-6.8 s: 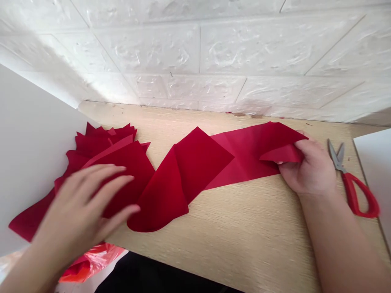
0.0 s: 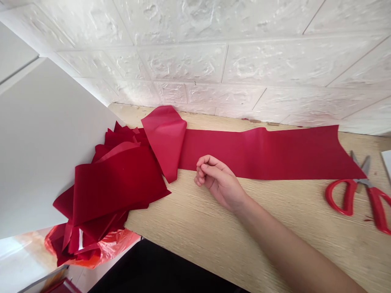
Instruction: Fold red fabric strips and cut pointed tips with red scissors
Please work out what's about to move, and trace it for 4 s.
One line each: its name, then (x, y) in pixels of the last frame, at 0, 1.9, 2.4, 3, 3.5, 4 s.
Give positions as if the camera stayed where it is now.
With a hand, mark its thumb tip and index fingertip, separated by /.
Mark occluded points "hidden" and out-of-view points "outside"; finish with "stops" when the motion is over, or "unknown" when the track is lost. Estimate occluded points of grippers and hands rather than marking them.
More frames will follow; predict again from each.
long red fabric strip: (235, 153) (219, 151) (184, 146) (252, 158) (276, 162) hidden
right hand: (200, 164)/(200, 167) (267, 160)/(271, 151) (264, 163)/(269, 152) (330, 155)/(298, 146) outside/(376, 156) outside/(332, 153)

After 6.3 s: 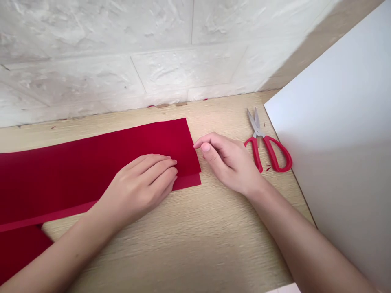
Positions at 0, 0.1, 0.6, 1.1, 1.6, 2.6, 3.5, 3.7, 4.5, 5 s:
long red fabric strip: (95, 171) (94, 171) (104, 171) (105, 171) (107, 171) (113, 170) (136, 165) (135, 165) (121, 169) (119, 165)
left hand: (173, 175)/(175, 172) (172, 175)/(174, 172) (174, 182)/(176, 182) (174, 184)/(172, 187) (172, 184)/(169, 190) (173, 188)/(183, 186) (174, 193)/(184, 188) (173, 194)/(184, 187) (180, 187)/(195, 185) (176, 186)/(195, 182)
right hand: (199, 144)/(197, 153) (199, 145)/(197, 153) (198, 150)/(197, 155) (191, 163)/(188, 155) (191, 163)/(185, 154) (191, 171)/(183, 156) (195, 167)/(186, 155) (194, 168)/(184, 156) (194, 167)/(185, 154) (191, 165)/(186, 144)

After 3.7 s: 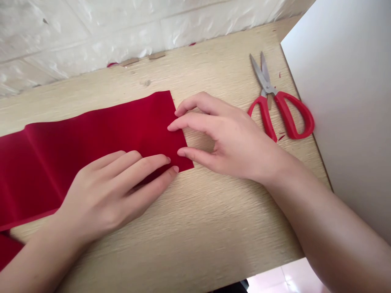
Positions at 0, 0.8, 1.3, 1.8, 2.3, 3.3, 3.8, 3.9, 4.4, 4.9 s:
long red fabric strip: (86, 151) (65, 159) (59, 152) (95, 134) (88, 130) (81, 134) (44, 152) (38, 157) outside outside
left hand: (157, 181)/(171, 171) (164, 173)/(184, 167) (159, 172)/(185, 164) (160, 169)/(179, 168) (164, 162)/(185, 164) (158, 163)/(186, 164) (160, 166)/(187, 163) (159, 166)/(187, 162) (145, 162)/(167, 147) (115, 151)/(99, 111)
right hand: (182, 145)/(167, 131) (182, 145)/(168, 128) (176, 143)/(168, 114) (172, 143)/(167, 112) (175, 138)/(168, 111) (172, 138)/(168, 109) (158, 122)/(164, 95) (158, 120)/(163, 94) (166, 124)/(161, 96) (167, 123)/(160, 93)

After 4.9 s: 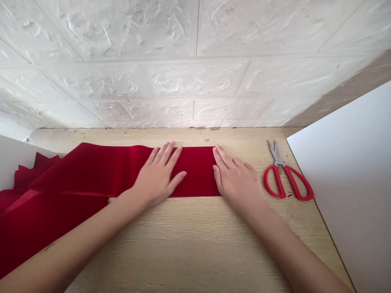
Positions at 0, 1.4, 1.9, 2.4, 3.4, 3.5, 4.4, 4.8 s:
long red fabric strip: (131, 170) (128, 172) (156, 149) (199, 115) (165, 149) (170, 149) stops

